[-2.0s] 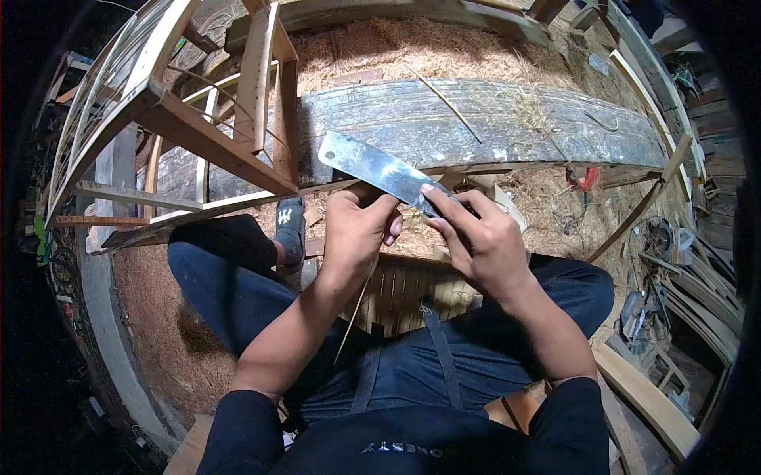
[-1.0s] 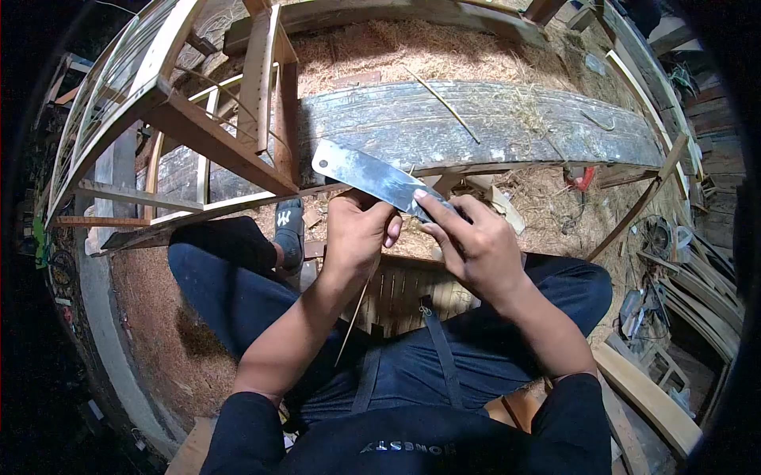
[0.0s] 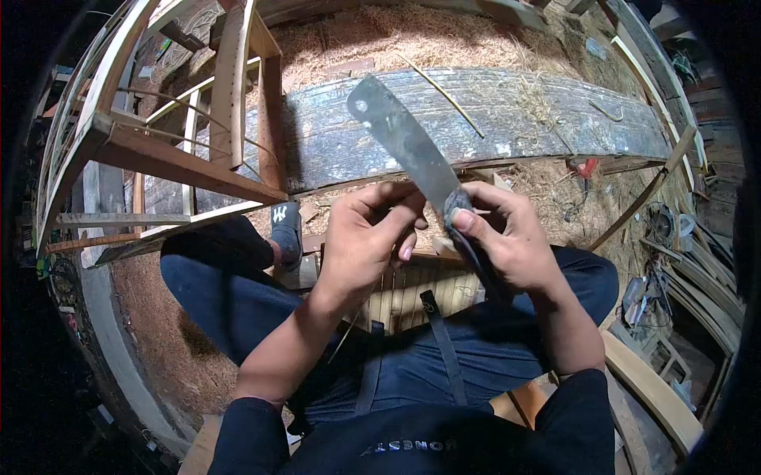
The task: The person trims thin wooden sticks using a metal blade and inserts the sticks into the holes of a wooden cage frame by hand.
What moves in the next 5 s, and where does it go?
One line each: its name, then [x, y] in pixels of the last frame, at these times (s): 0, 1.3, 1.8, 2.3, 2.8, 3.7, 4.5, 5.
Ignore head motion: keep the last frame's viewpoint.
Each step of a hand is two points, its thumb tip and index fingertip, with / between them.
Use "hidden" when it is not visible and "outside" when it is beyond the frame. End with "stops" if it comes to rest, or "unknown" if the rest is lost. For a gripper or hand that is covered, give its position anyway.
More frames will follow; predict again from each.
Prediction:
metal cleaver with dark handle: [430, 176] [426, 236] [444, 210] [421, 248] stops
thin wooden stick: [369, 297] hidden hidden [355, 345] [352, 348] hidden hidden hidden
left hand: [414, 202]/[428, 198] [411, 243]/[416, 234] [422, 257]/[423, 248] [414, 258]/[396, 216] [413, 250]/[410, 229] [421, 263]/[418, 246] [418, 249]/[422, 240] [417, 252]/[424, 244]
right hand: [451, 220]/[448, 195] [457, 276]/[426, 208] [480, 255]/[450, 186] [457, 293]/[420, 217] [446, 292]/[414, 207] [448, 295]/[412, 212] [445, 289]/[416, 205] [448, 291]/[414, 219]

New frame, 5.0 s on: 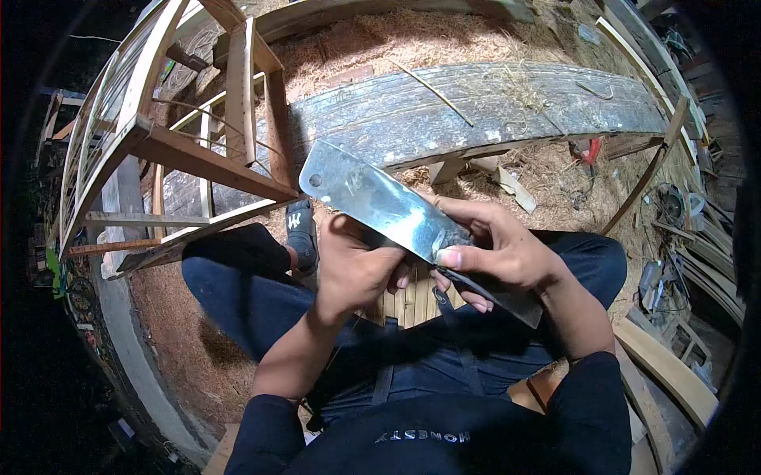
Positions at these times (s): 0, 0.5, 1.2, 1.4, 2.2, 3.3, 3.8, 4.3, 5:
metal cleaver with dark handle: [411, 223] [420, 207] [415, 217] [424, 210] [409, 230] [486, 159] [407, 102] [410, 120] [402, 125]
thin wooden stick: hidden [364, 319] hidden hidden hidden [362, 304] [302, 311] [100, 293] [57, 268]
left hand: [413, 230]/[420, 222] [417, 229]/[424, 233] [415, 226]/[414, 217] [414, 225]/[416, 218] [407, 228]/[397, 209] [393, 200]/[406, 180] [135, 223]/[151, 203] [51, 319]/[50, 304] [39, 273]/[40, 268]
right hand: [442, 259]/[410, 200] [449, 234]/[421, 195] [446, 251]/[416, 190] [453, 247]/[420, 179] [439, 263]/[402, 193] [503, 158]/[472, 143] [422, 103]/[413, 67] [394, 131]/[375, 103] [344, 78]/[337, 46]

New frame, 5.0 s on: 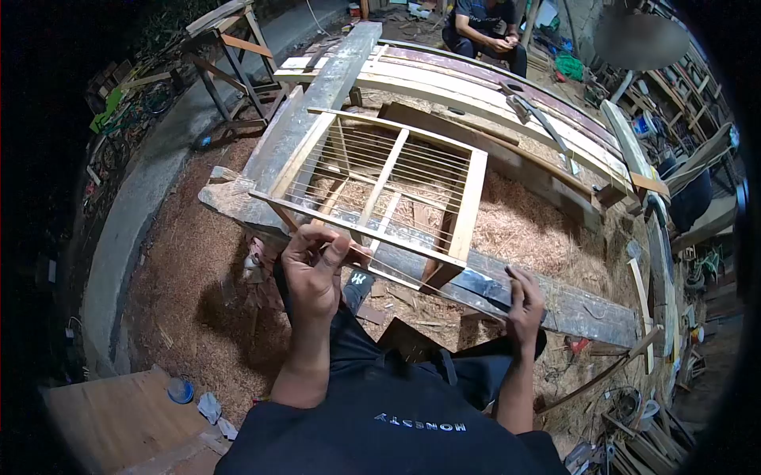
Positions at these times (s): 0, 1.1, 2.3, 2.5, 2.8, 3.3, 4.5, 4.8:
thin wooden stick: [410, 281] [499, 220] hidden hidden [552, 158] [549, 166] [627, 165] [619, 170]
wooden cage frame: [375, 192] [378, 194] [410, 155] [407, 160] [413, 170] [419, 171] [482, 156] [477, 180]
left hand: [337, 240]/[336, 236] [384, 243]/[403, 220] [317, 96]/[320, 91] [308, 115]/[316, 111] [312, 128]/[322, 125] [320, 132]/[328, 126] [335, 124]/[342, 110] [373, 125]/[384, 113]
right hand: [505, 285]/[508, 268] [511, 277]/[506, 274] [564, 226]/[556, 218] [548, 225]/[529, 217] [530, 243]/[525, 231] [534, 239]/[532, 231] [588, 185]/[579, 172] [585, 186]/[570, 178]

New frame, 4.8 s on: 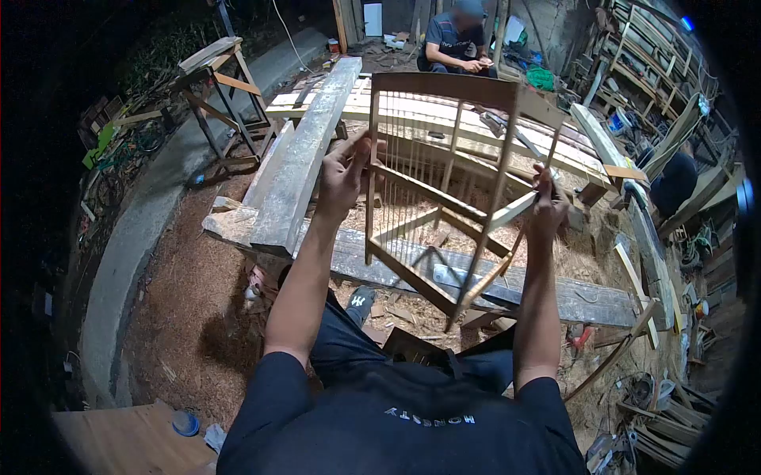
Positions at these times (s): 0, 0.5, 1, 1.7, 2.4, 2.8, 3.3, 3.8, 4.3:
thin wooden stick: [573, 150] [564, 159] [556, 167] [535, 155] [511, 142] [532, 156] [542, 159] [566, 155] [558, 154]
wooden cage frame: [458, 190] [456, 211] [454, 198] [430, 198] [418, 186] [421, 186] [421, 191] [419, 189] [414, 199]
left hand: [365, 141]/[373, 133] [391, 161]/[397, 149] [364, 188]/[369, 162] [350, 164]/[359, 157] [343, 139]/[355, 137] [333, 151]/[346, 144] [334, 162]/[348, 154] [318, 171]/[336, 160] [320, 153]/[338, 156]
right hand: [547, 172]/[535, 170] [544, 193]/[528, 186] [537, 221]/[531, 208] [505, 201]/[492, 194] [499, 178]/[487, 175] [510, 186]/[496, 181] [512, 193]/[499, 199] [512, 199]/[498, 196] [513, 189]/[501, 186]

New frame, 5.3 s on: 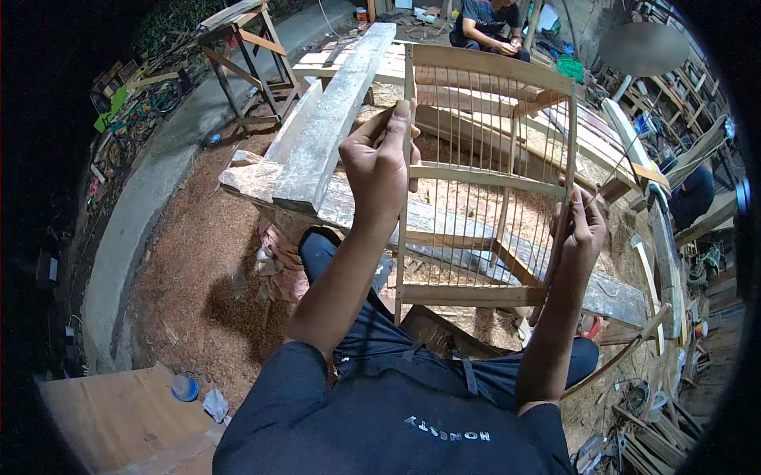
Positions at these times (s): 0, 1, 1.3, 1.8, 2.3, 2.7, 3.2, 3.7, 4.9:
thin wooden stick: [618, 164] [612, 137] [620, 137] [633, 168] [622, 215] [623, 235] [627, 261] [588, 213] [489, 141]
wooden cage frame: [487, 180] [489, 170] [493, 162] [505, 150] [510, 167] [522, 166] [523, 165] [520, 161] [513, 156]
left hand: [402, 107]/[415, 109] [408, 109]/[422, 116] [408, 101]/[421, 103] [428, 131]/[434, 141] [437, 158]/[445, 171] [447, 155]/[456, 160] [449, 160]/[448, 172] [450, 155]/[453, 170] [452, 158]/[457, 169]
right hand: [577, 190]/[565, 181] [573, 176]/[559, 171] [582, 170]/[566, 165] [587, 187]/[563, 187] [578, 217]/[555, 211] [582, 230]/[561, 221] [598, 240]/[588, 213] [500, 197]/[496, 195] [472, 171]/[476, 171]

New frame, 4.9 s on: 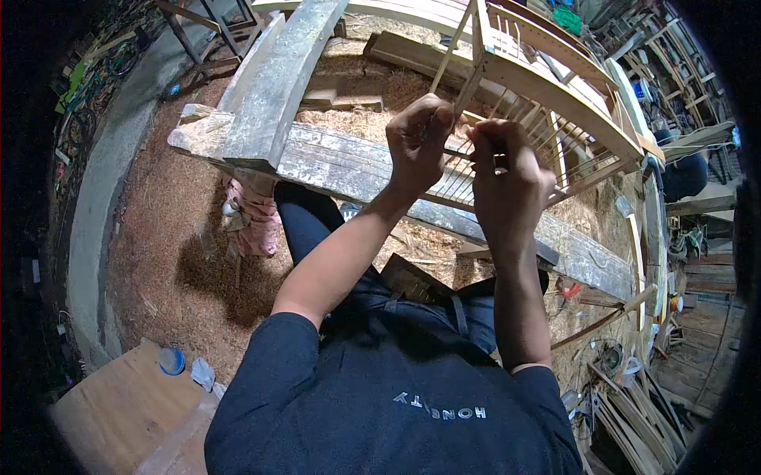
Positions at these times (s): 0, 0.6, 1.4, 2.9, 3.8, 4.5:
thin wooden stick: [505, 95] [500, 62] [519, 58] [502, 88] [466, 139] [456, 154]
right hand: [478, 133]/[484, 133] [465, 135]/[468, 134] [479, 111]/[487, 123] [477, 120]/[482, 131] [443, 192]/[447, 180] [430, 201]/[439, 185]

